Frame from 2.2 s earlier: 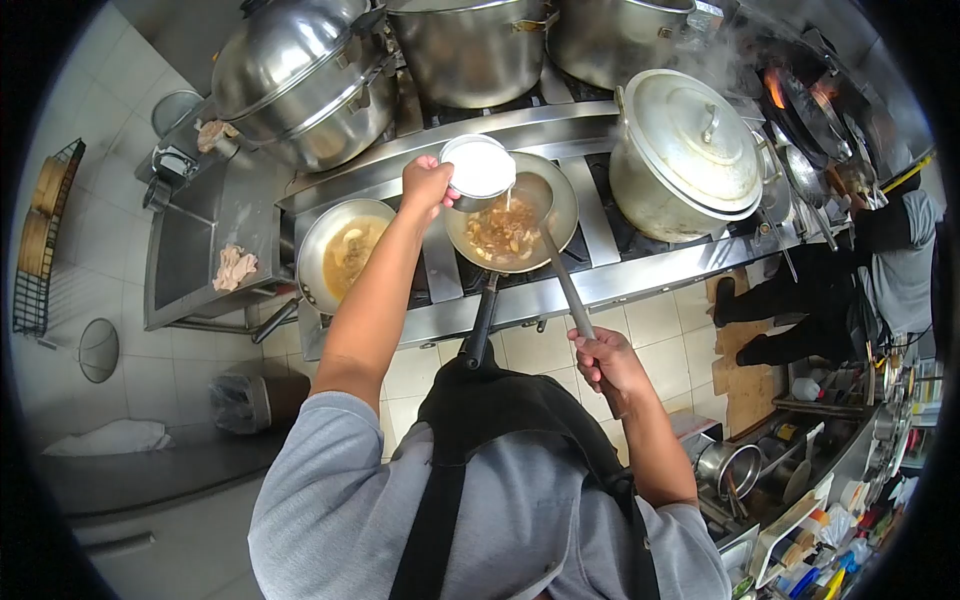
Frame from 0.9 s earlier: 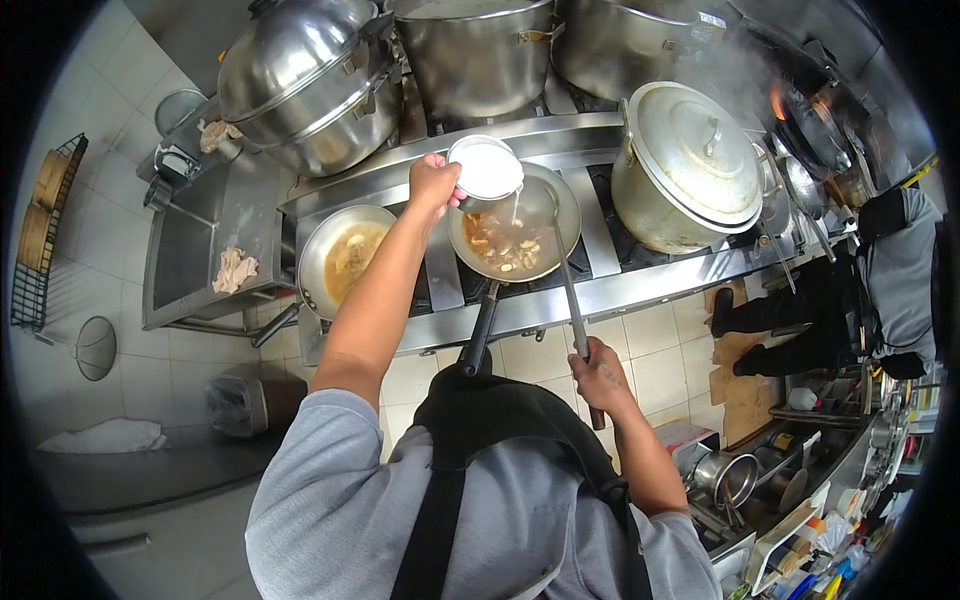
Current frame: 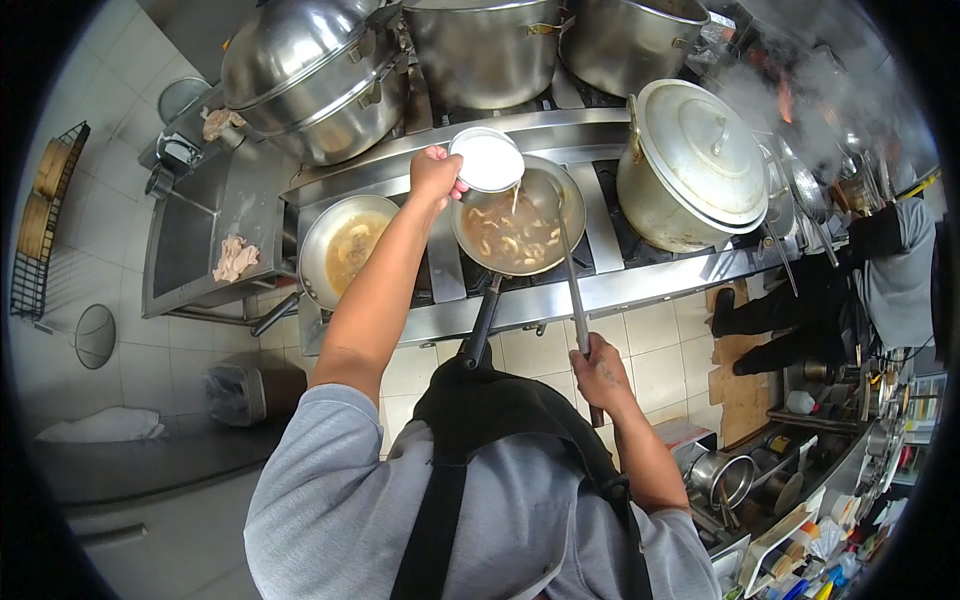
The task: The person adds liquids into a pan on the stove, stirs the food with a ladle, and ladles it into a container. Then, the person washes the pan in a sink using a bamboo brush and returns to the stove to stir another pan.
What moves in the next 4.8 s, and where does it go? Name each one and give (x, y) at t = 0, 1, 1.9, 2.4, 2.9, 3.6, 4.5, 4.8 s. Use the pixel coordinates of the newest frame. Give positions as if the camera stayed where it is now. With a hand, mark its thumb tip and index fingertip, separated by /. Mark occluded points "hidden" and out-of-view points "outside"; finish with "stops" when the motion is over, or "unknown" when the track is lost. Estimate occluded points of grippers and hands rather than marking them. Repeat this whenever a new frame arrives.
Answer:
long-handled metal ladle: (571, 273) (557, 280) (555, 280) (574, 274) (552, 282) (559, 280) (564, 283) (553, 282)

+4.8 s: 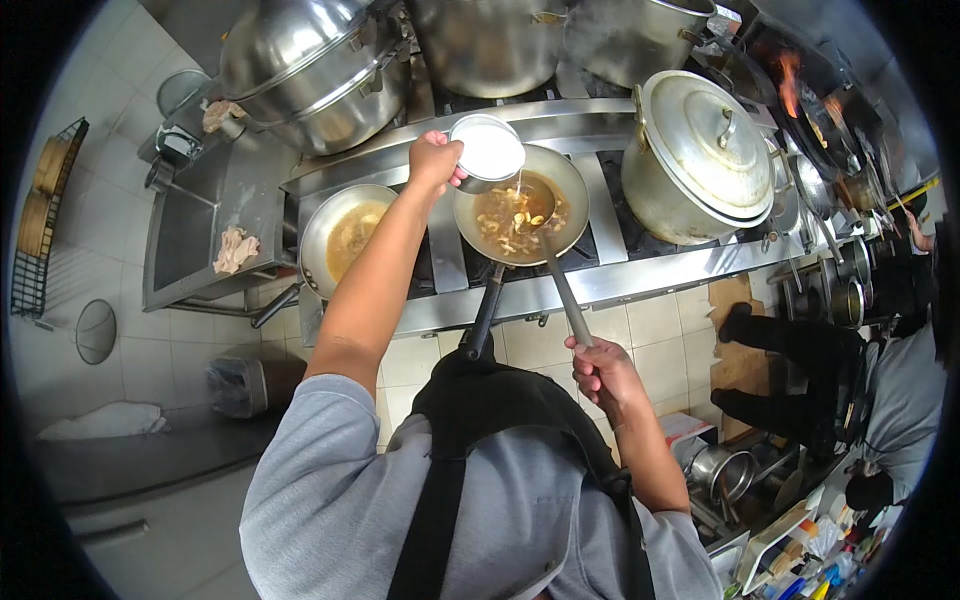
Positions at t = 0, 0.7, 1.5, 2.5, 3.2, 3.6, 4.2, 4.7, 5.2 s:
steel cup of white slurry: (486, 153) (484, 149) (485, 151) (487, 153) (486, 166) (503, 167) (635, 213) (749, 478) (738, 580)
long-handled metal ladle: (557, 273) (552, 269) (570, 271) (564, 273) (583, 269) (549, 280) (535, 258) stops
left hand: (459, 146)/(452, 146) (459, 146)/(451, 144) (459, 147)/(450, 147) (460, 149)/(452, 148) (455, 165)/(447, 162) (467, 159)/(462, 155) (593, 174)/(595, 164) (744, 438)/(749, 434) (743, 560)/(746, 557)
right hand: (579, 348)/(571, 347) (581, 343)/(570, 343) (567, 347)/(573, 347) (570, 345)/(567, 347) (585, 342)/(590, 340) (565, 331)/(551, 334) (631, 393)/(595, 378) (591, 585)/(598, 576) outside

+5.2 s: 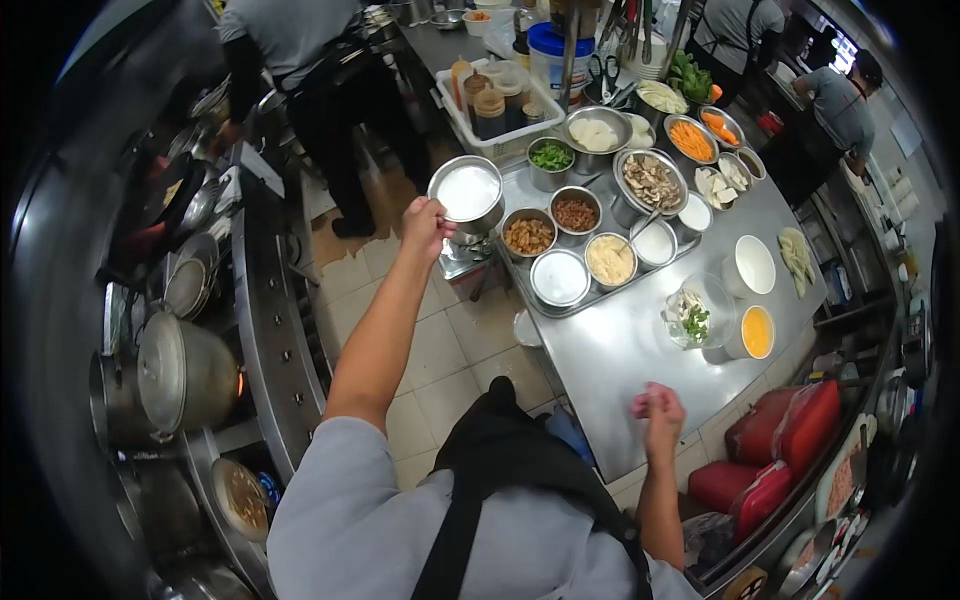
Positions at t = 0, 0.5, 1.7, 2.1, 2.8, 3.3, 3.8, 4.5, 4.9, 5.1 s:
steel cup of white slurry: (466, 196) (508, 179) (507, 191) (507, 191) (507, 191) hidden hidden hidden hidden hidden
long-handled metal ladle: (270, 489) (270, 489) (270, 489) (270, 489) (270, 489) (252, 465) (241, 451) (243, 453) stops
white paper cup of beaten egg: (750, 333) (750, 333) (670, 405) (430, 479) (242, 550) (220, 556) (202, 538) (210, 546) (214, 540) (204, 530)
left hand: (441, 207)/(437, 204) (484, 186)/(487, 181) (628, 435)/(612, 394) (401, 500)/(391, 464) (240, 568)/(235, 553) (223, 570)/(227, 563) (202, 549)/(208, 545) (209, 556)/(215, 557) (212, 552)/(217, 551) (203, 542)/(208, 539)
right hand: (653, 391)/(648, 388) (760, 364)/(746, 373) (703, 413)/(704, 425) (450, 484)/(466, 493) (248, 502)/(264, 514) (246, 490)/(246, 483) (234, 475)/(238, 473) stops

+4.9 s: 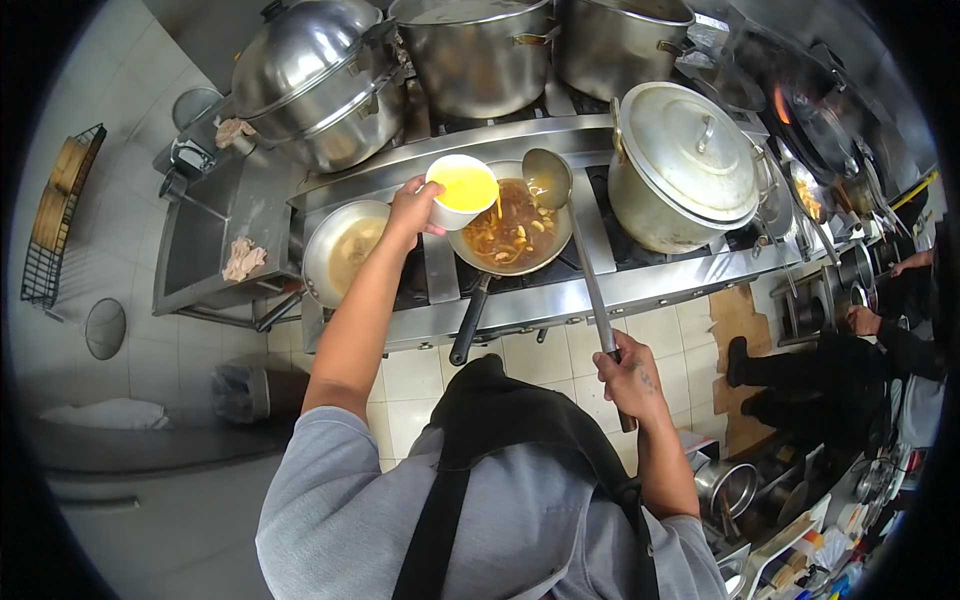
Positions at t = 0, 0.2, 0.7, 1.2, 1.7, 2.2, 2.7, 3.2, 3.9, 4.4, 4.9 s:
white paper cup of beaten egg: (461, 190) (479, 179) (457, 145) (456, 188) (454, 168) (464, 199) (487, 154) (437, 171) (492, 171) (454, 146) (449, 200)
left hand: (440, 186)/(438, 182) (459, 175)/(458, 172) (441, 143)/(440, 141) (435, 185)/(437, 180) (435, 166)/(430, 161) (444, 197)/(442, 190) (468, 150)/(464, 145) (418, 168)/(413, 164) (474, 167)/(469, 162) (436, 144)/(433, 139) (430, 202)/(437, 199)
right hand: (599, 356)/(599, 352) (602, 362)/(601, 354) (603, 356)/(601, 346) (600, 354)/(599, 338) stops

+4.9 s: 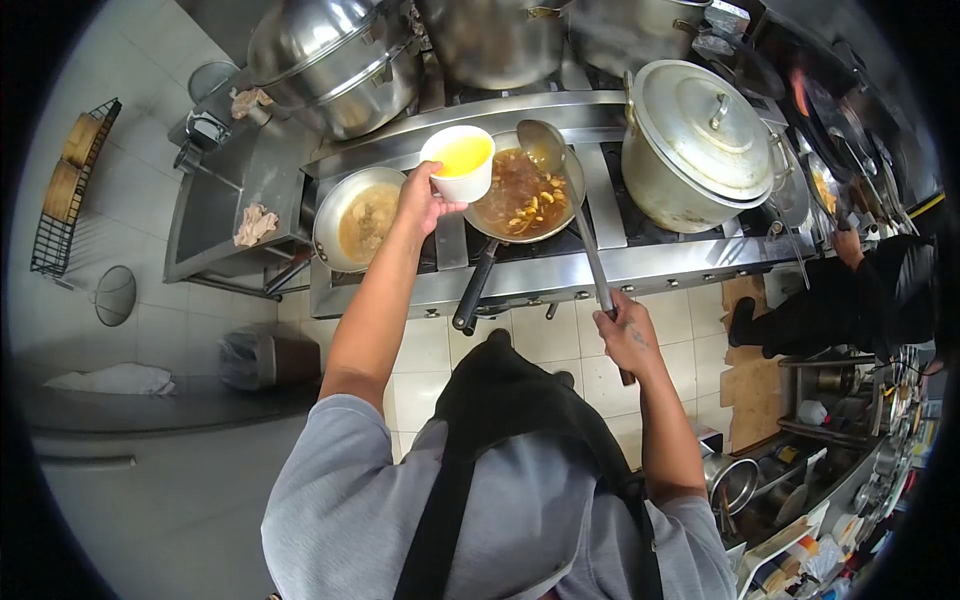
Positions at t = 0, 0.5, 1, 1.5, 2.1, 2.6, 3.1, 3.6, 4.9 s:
long-handled metal ladle: (586, 240) (552, 233) (560, 251) (571, 264) stops
white paper cup of beaten egg: (458, 162) (452, 158) (478, 175) (564, 229) (597, 564) outside outside outside outside
left hand: (438, 163)/(447, 162) (430, 164)/(444, 162) (437, 178)/(461, 178) (528, 238)/(553, 235) (594, 597)/(609, 584) outside (520, 487)/(516, 485) (465, 505)/(465, 495) (506, 579)/(509, 571)
right hand: (600, 315)/(603, 305) (591, 306)/(595, 288) (577, 333)/(610, 314) (602, 377)/(598, 380) outside outside outside outside outside

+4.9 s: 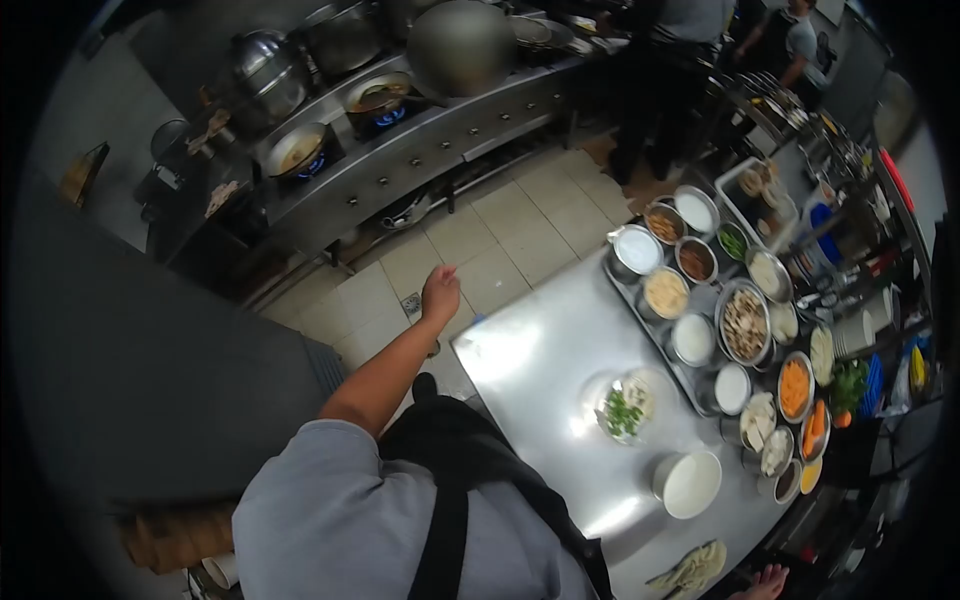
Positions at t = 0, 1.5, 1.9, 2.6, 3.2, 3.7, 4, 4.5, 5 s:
long-handled metal ladle: (411, 101) (411, 101) (411, 101) (394, 97) (396, 89) (402, 94) (396, 79) (405, 83) (396, 76)
left hand: (464, 286)/(462, 275) (301, 279)/(301, 285) (307, 246)/(309, 247) (362, 128)/(366, 137) (369, 127)/(367, 136) stops
right hand: (788, 565)/(785, 562) (486, 343)/(496, 344) (483, 267)/(495, 262) (409, 102)/(418, 90) (409, 92)/(412, 86) (426, 85)/(427, 80) (413, 80)/(415, 76) (417, 82)/(422, 80) (409, 80)/(412, 78)

